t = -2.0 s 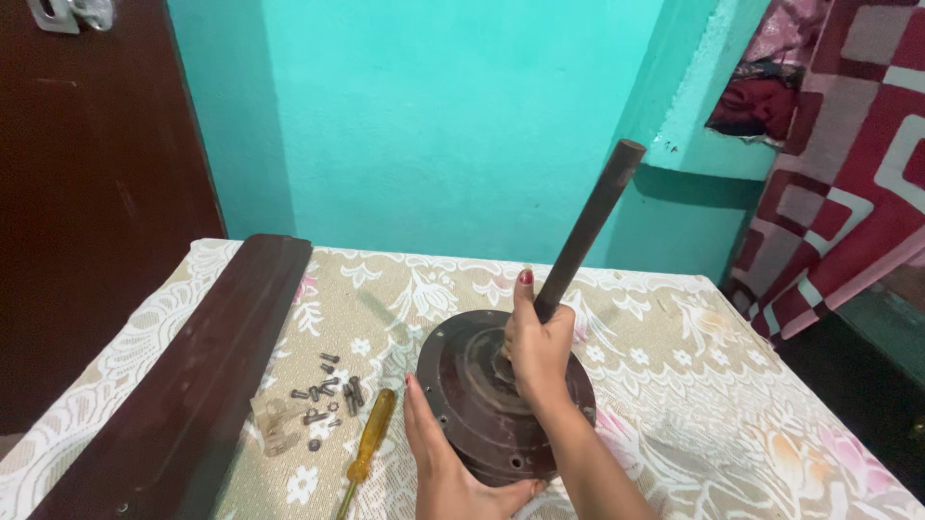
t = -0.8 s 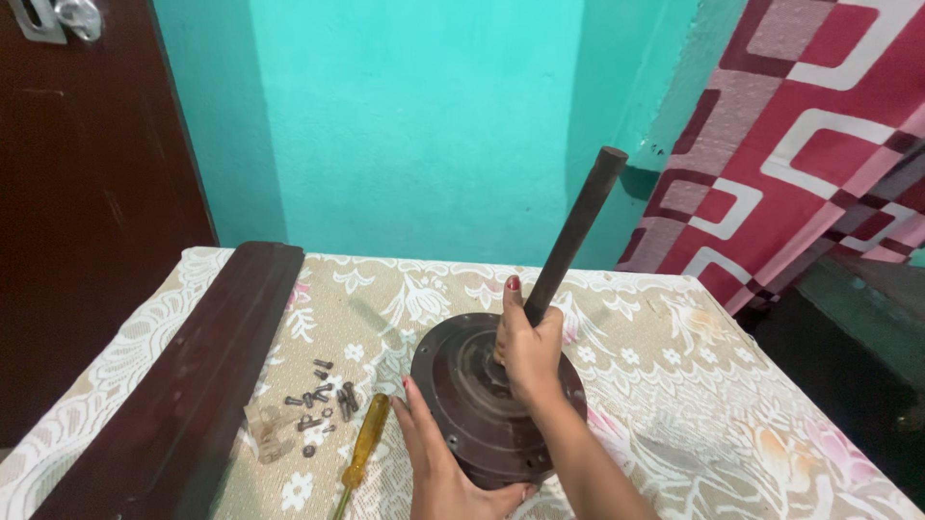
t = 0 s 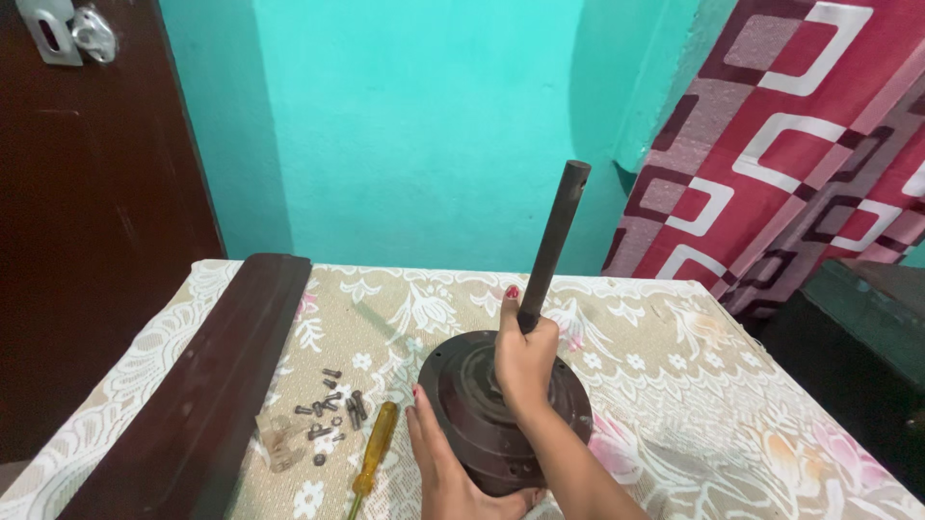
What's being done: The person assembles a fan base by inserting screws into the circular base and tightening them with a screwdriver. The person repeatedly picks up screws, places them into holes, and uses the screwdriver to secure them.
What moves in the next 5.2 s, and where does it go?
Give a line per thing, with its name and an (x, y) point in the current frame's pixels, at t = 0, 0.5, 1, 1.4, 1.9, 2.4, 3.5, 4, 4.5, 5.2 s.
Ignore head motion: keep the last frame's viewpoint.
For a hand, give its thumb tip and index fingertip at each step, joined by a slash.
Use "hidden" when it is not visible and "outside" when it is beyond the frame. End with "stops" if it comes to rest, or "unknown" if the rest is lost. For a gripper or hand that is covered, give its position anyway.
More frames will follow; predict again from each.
left hand: (540, 484)/(414, 386) (531, 496)/(409, 371) (473, 429)/(426, 387) (484, 463)/(426, 374) (486, 475)/(422, 374) (490, 479)/(429, 376) (509, 486)/(417, 375) (517, 484)/(418, 384) (449, 422)/(430, 393) (449, 448)/(426, 385)
right hand: (510, 290)/(507, 341) (552, 378)/(585, 346) (574, 380)/(541, 385) (570, 384)/(548, 371) (576, 398)/(558, 372) (585, 388)/(568, 384) (541, 491)/(593, 344) (532, 496)/(577, 353) (574, 386)/(543, 386) (586, 394)/(568, 390)

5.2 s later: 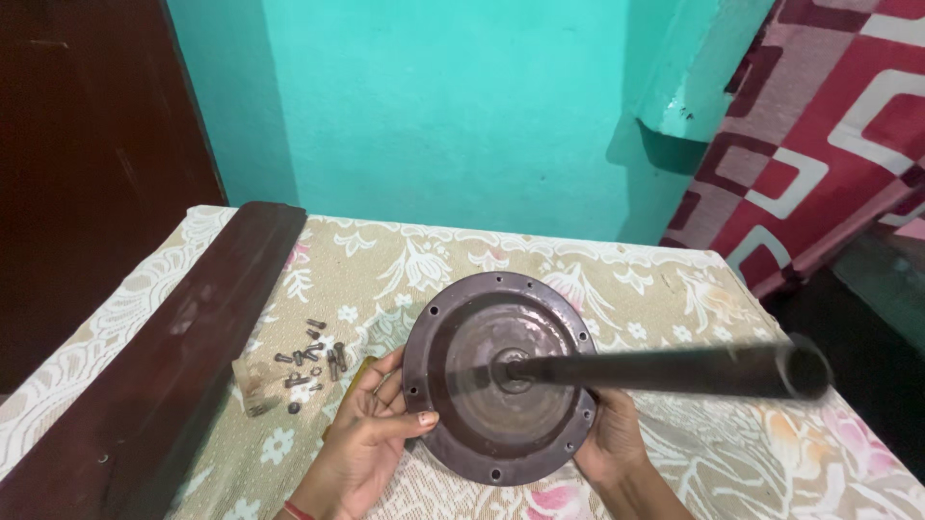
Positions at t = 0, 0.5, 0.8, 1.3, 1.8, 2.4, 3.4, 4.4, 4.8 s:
dark round fan base with rod: (504, 374) (498, 369) (495, 367) (492, 354) (498, 354) (497, 356) (496, 351) (508, 359) (479, 357)
yellow-handled screwdriver: (353, 390) (353, 390) (353, 390) (353, 390) (353, 390) (353, 390) (363, 391) (538, 357) (576, 362)
left hand: (428, 417)/(411, 349) (424, 415)/(408, 349) (423, 406)/(411, 354) (435, 391)/(410, 363) (491, 458)/(397, 339) (493, 465)/(397, 342) (349, 420)/(351, 397) (531, 371)/(509, 304) (582, 352)/(575, 295)
right hand: (585, 366)/(566, 360) (580, 364)/(564, 340) (568, 356)/(552, 336) (570, 361)/(566, 326) (528, 452)/(561, 333) (523, 454)/(559, 338) (522, 455)/(575, 333) (516, 467)/(579, 334) (500, 457)/(576, 335)

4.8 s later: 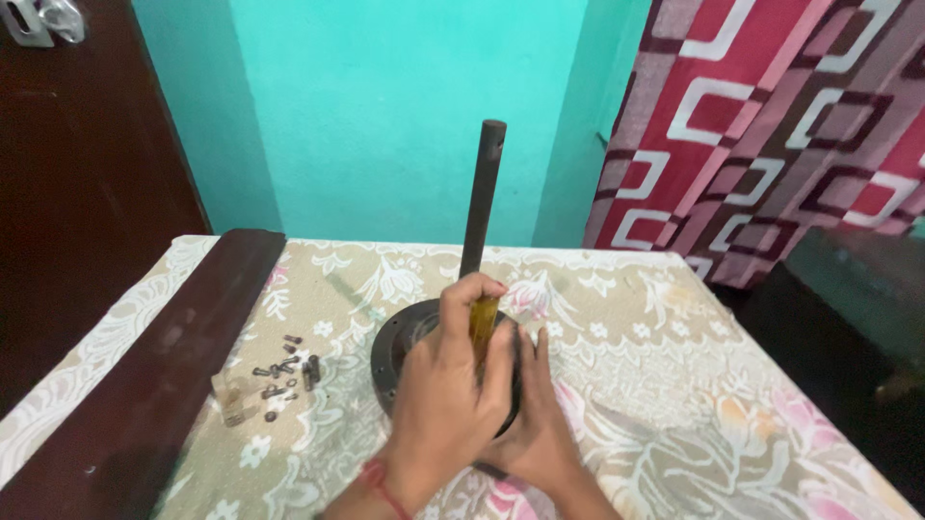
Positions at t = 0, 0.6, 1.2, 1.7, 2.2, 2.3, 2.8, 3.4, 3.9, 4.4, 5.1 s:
dark round fan base with rod: (441, 361) (470, 358) (466, 356) (453, 351) stops
yellow-handled screwdriver: (481, 335) (444, 324) (436, 325) (448, 326) (332, 325) (346, 322) (342, 432) (347, 471) stops
left hand: (504, 335)/(495, 285) (473, 275)/(450, 317) (474, 295)/(459, 319) (477, 279)/(474, 311) (400, 238)/(390, 298) (400, 253)/(388, 306) (360, 329)/(334, 321) (170, 358)/(182, 354) (222, 366)/(222, 365) (218, 358)/(218, 358) (277, 320)/(277, 318)
right hand: (457, 448)/(520, 330) (461, 446)/(535, 334) (463, 446)/(523, 343) (457, 451)/(468, 386) (462, 460)/(454, 409) (460, 460)/(453, 408) (450, 448)/(441, 394) (450, 419)/(460, 373) (297, 398)/(297, 386) (271, 388)/(268, 391) (451, 396)/(449, 396)

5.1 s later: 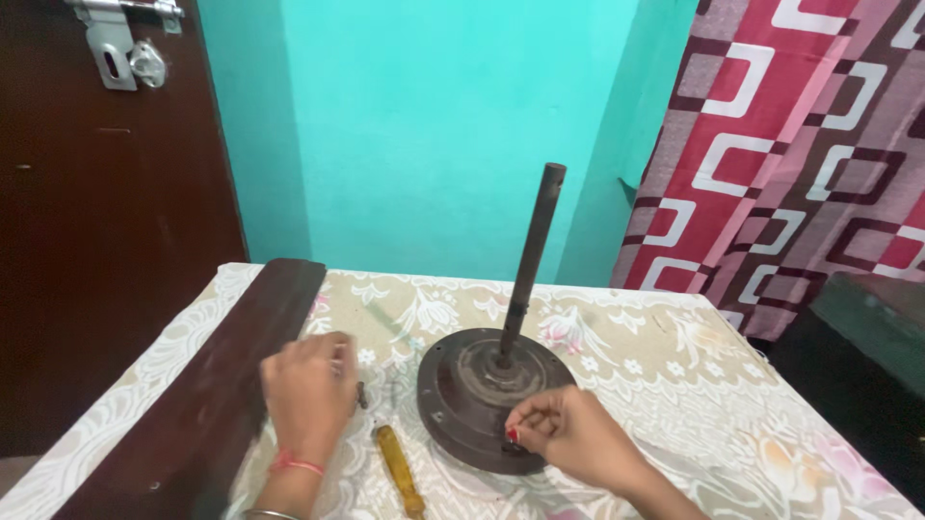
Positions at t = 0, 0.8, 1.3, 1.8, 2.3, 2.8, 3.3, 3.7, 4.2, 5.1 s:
small metal washer: (510, 433) (509, 452) (510, 454) (509, 453) (509, 457) (510, 460) (510, 460) (510, 460) (510, 460) hidden
small dark screw: hidden hidden hidden hidden hidden (315, 419) (330, 401) (526, 428) (534, 418) (509, 448)
left hand: (349, 349)/(348, 347) (469, 384)/(466, 375) (476, 389)/(474, 379) (474, 390)/(474, 380) (369, 356)/(369, 353) (313, 437)/(307, 431) (331, 407)/(331, 404) (516, 425)/(521, 414) (521, 418)/(519, 413) (423, 453)/(399, 456)
right hand: (514, 434)/(512, 434) (523, 461)/(507, 443) (521, 462)/(506, 444) (520, 455)/(508, 448) (528, 467)/(520, 451) (542, 448)/(537, 418) (542, 444)/(538, 410) (539, 445)/(535, 417) (543, 442)/(541, 403) (515, 463)/(510, 440)

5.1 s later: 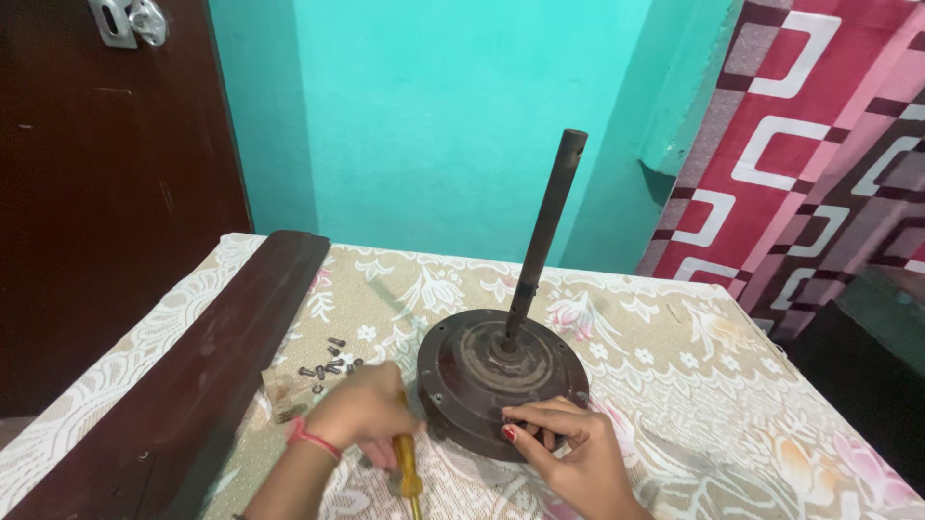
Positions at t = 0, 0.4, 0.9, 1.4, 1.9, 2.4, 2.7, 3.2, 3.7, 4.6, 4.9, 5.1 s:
yellow-handled screwdriver: (408, 462) (383, 300) (570, 293) (575, 307) (535, 317) (542, 322) (545, 323) (557, 326) (584, 317) (580, 307) (556, 315) (559, 316)
left hand: (418, 424)/(394, 426) (372, 270)/(336, 208) (583, 255)/(574, 187) (588, 287)/(589, 224) (539, 290)/(537, 234) (541, 289)/(554, 229) (543, 291)/(558, 231) (573, 315)/(582, 230) (577, 335)/(603, 225) (576, 337)/(594, 204) (566, 336)/(569, 204) (564, 341)/(570, 215)

